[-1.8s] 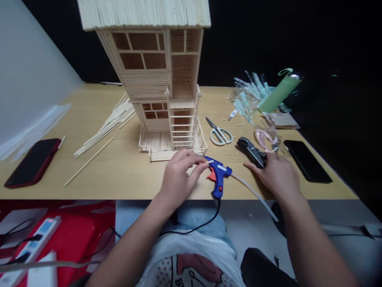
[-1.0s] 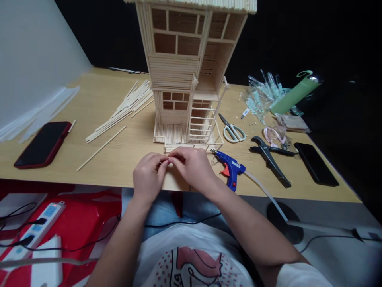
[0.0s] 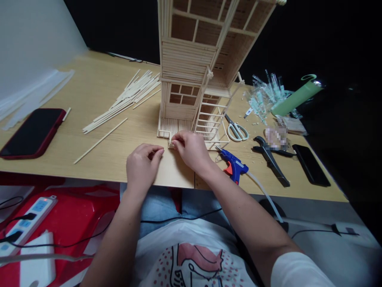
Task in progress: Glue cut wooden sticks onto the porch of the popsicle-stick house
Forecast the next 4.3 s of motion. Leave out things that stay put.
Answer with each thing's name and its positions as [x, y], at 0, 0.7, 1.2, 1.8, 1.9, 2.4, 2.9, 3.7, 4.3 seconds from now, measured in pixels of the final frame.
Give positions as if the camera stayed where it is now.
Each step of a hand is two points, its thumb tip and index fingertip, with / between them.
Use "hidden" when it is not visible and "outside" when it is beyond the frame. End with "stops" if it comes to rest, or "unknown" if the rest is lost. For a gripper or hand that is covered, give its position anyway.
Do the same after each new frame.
blue hot glue gun: [235, 165] [235, 165] [235, 165] [235, 165] [235, 165] [234, 166] [240, 175] [197, 154] [193, 154]
left hand: [162, 150]/[163, 151] [162, 151]/[163, 151] [168, 143]/[169, 142] [172, 141]/[173, 141] [172, 141]/[173, 142] [172, 141]/[172, 142] [169, 138]/[169, 139] stops
right hand: [174, 142]/[170, 144] [173, 143]/[171, 144] [173, 144]/[170, 143] [173, 142]/[171, 139] [174, 143]/[173, 138] [227, 173]/[240, 185] [239, 190]/[239, 192] [190, 158]/[191, 172] [187, 156]/[187, 168]

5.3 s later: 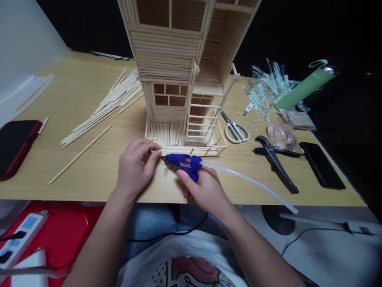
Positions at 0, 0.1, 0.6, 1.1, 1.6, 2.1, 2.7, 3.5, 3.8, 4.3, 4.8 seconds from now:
left hand: [159, 151]/[160, 152] [160, 151]/[161, 152] [159, 152]/[161, 152] [159, 152]/[161, 151] [159, 151]/[161, 151] [159, 152]/[162, 151] [159, 152]/[161, 151] [160, 152]/[161, 151] [159, 153]/[161, 150] [152, 152]/[161, 149] [151, 154]/[162, 150]
right hand: [177, 171]/[175, 171] [178, 170]/[175, 170] [179, 170]/[176, 170] [180, 169]/[176, 169] [179, 170]/[176, 169] [179, 170]/[175, 167] [178, 169]/[175, 169] [178, 170]/[175, 170] [180, 169]/[180, 179] [180, 170]/[180, 178] [180, 171]/[179, 174]

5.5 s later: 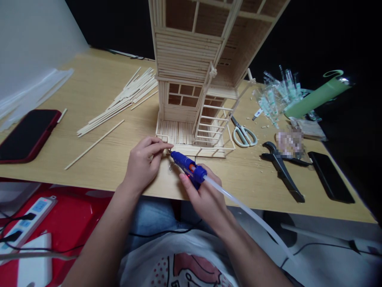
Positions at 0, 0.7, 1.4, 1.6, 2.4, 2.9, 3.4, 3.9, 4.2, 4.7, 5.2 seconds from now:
blue hot glue gun: [190, 168] [189, 168] [187, 168] [186, 168] [198, 166] [191, 163] [189, 163] [192, 164] [192, 164] [190, 165] [259, 179]
left hand: [161, 149]/[173, 146] [161, 149]/[173, 145] [161, 149]/[173, 146] [161, 150]/[172, 146] [161, 150]/[172, 146] [161, 149]/[171, 146] [161, 149]/[170, 146] [161, 150]/[171, 145] [161, 150]/[171, 146] [161, 151]/[171, 147] [113, 185]/[118, 192]
right hand: [183, 173]/[185, 176] [182, 173]/[185, 176] [181, 173]/[185, 176] [180, 174]/[185, 176] [192, 173]/[190, 166] [184, 168]/[183, 160] [183, 168]/[181, 161] [184, 169]/[184, 162] [185, 170]/[183, 161] [184, 170]/[182, 162] [253, 184]/[236, 188]

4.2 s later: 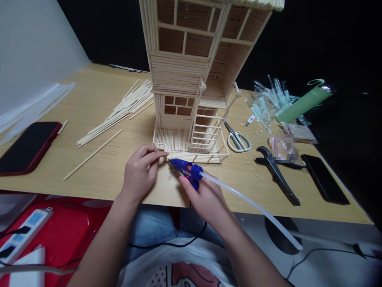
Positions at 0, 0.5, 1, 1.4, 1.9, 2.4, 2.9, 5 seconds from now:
blue hot glue gun: [189, 171] [187, 172] [250, 183] [291, 184] [260, 176] [257, 177] [262, 169] [271, 166]
left hand: [158, 158]/[168, 153] [158, 159]/[168, 155] [111, 194]/[116, 201] [151, 207]/[160, 203] [139, 171]/[142, 171] [135, 170]/[139, 170] [139, 169]/[144, 172] unknown
right hand: [181, 177]/[180, 168] [180, 177]/[178, 169] [245, 189]/[231, 193] [295, 188]/[268, 185] [259, 177]/[244, 182] [256, 180]/[243, 184] [267, 171]/[248, 175] [274, 166]/[253, 168]

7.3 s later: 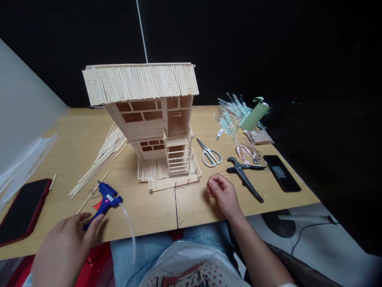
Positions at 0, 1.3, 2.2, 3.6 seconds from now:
blue hot glue gun: [108, 198] [106, 206] stops
left hand: [102, 215]/[91, 219] [139, 191]/[140, 170] [140, 178]/[138, 163] [170, 220]/[170, 209]
right hand: [209, 179]/[209, 185] [194, 178]/[193, 172] [193, 179]/[193, 167] [180, 211]/[176, 195]

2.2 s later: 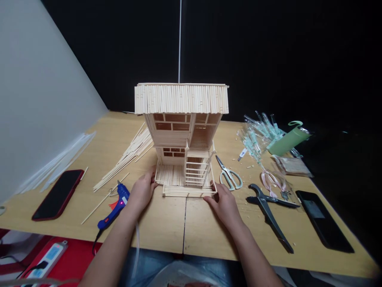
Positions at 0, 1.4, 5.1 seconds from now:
left hand: [155, 182]/[156, 167] [178, 235]/[179, 223] unknown
right hand: [207, 195]/[209, 183] [189, 229]/[187, 209] unknown

